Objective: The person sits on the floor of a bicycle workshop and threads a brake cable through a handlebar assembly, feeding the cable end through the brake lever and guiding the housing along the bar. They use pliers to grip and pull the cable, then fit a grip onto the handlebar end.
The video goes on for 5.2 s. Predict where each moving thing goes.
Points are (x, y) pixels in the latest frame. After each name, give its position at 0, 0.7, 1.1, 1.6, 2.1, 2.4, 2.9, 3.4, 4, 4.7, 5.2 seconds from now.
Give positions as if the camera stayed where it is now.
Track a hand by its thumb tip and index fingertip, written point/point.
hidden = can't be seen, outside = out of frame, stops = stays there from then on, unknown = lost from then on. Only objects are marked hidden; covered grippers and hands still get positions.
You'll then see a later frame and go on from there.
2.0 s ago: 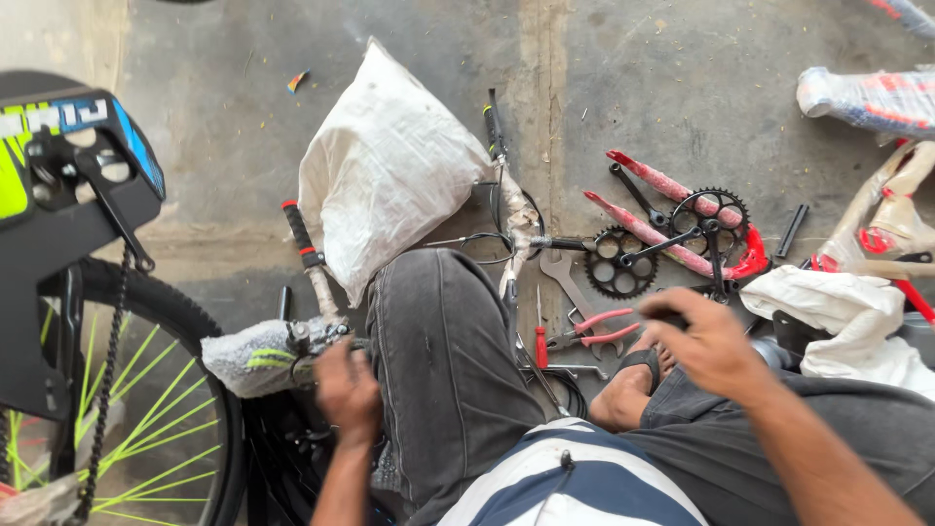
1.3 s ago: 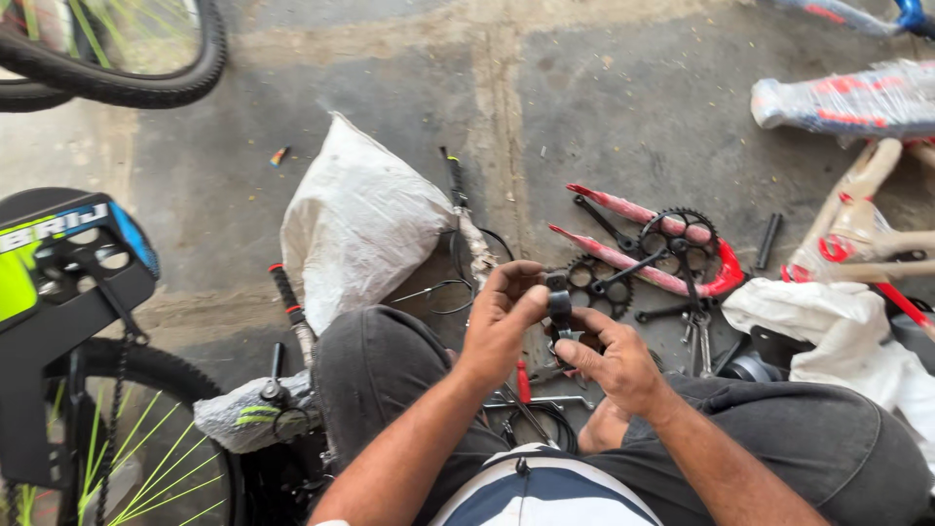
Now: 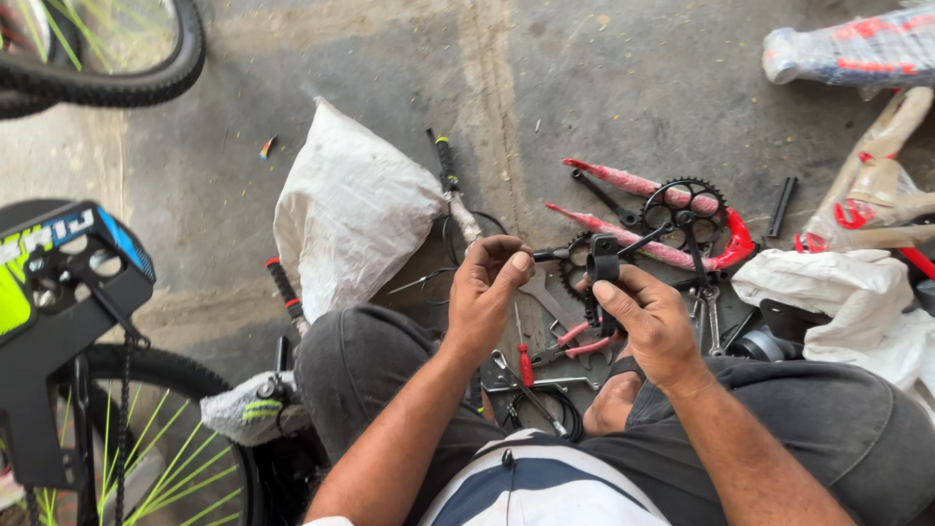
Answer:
handlebar with black and green grips: (472, 238) (472, 259) (467, 253) (466, 224) (280, 267) (398, 297) (347, 384) (303, 432) (335, 399) (338, 400) (311, 412)
small black plastic clamp bracket: (603, 267) (678, 243) (660, 244) (727, 194) (651, 204) (625, 216) (568, 293) (534, 330) (545, 342) (554, 341) (558, 352)
left hand: (524, 260)/(521, 246) (542, 266)/(536, 251) (537, 246)/(532, 242) (469, 106)/(458, 104) (317, 243)/(252, 225) (327, 266)/(288, 267) (309, 310)/(282, 291) (297, 332)/(250, 318) (238, 322)/(220, 309) (207, 381)/(192, 358) (264, 325)/(235, 317)
right hand: (598, 290)/(583, 284) (669, 261)/(646, 255) (651, 267)/(634, 258) (707, 219)/(691, 212) (641, 226)/(636, 220) (614, 234)/(616, 230) (541, 296)/(561, 297) (526, 340)/(551, 324) (546, 371)/(530, 352) (547, 341)/(552, 343) (576, 358)/(555, 346)

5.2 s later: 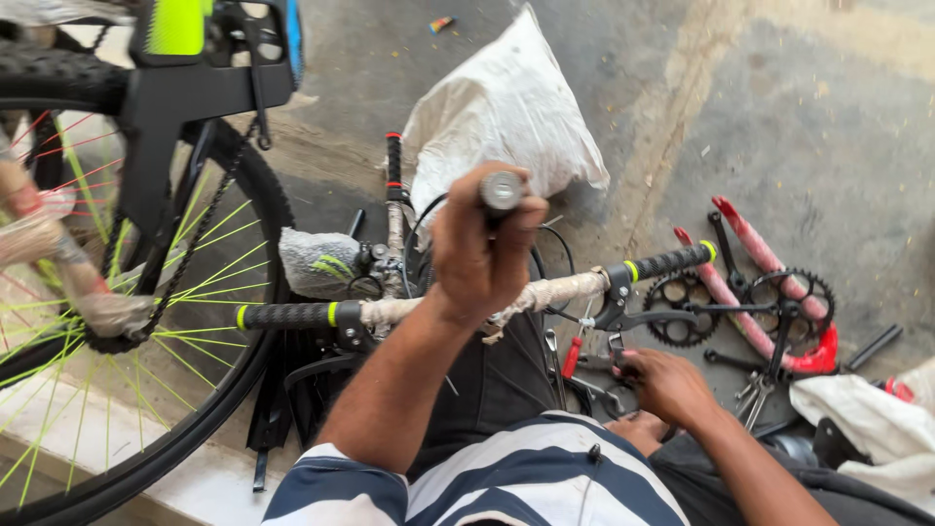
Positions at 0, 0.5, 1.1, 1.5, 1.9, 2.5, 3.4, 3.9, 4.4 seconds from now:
handlebar with black and green grips: (494, 305) (465, 313) (480, 299) (482, 294) (451, 317) (465, 322) (432, 311) (430, 309) (424, 314)
small black plastic clamp bracket: (624, 365) (657, 201) (533, 203) (527, 226) (652, 222) (644, 177) (624, 266) (628, 256) (622, 249)
left hand: (530, 203)/(511, 179) (550, 179)/(529, 151) (531, 227)/(513, 182) (477, 294)/(464, 262) (556, 210)/(556, 162) (572, 206)/(567, 169) (594, 286)/(604, 244) (608, 277)/(613, 246) (610, 263)/(610, 227)
right hand: (639, 379)/(622, 359) (650, 234)/(651, 204) (495, 237)/(488, 193) (496, 254)/(498, 214) (659, 167)/(635, 164) (624, 224)/(634, 144) (548, 301)/(609, 215) (573, 263)/(636, 224) (640, 270)/(624, 213)

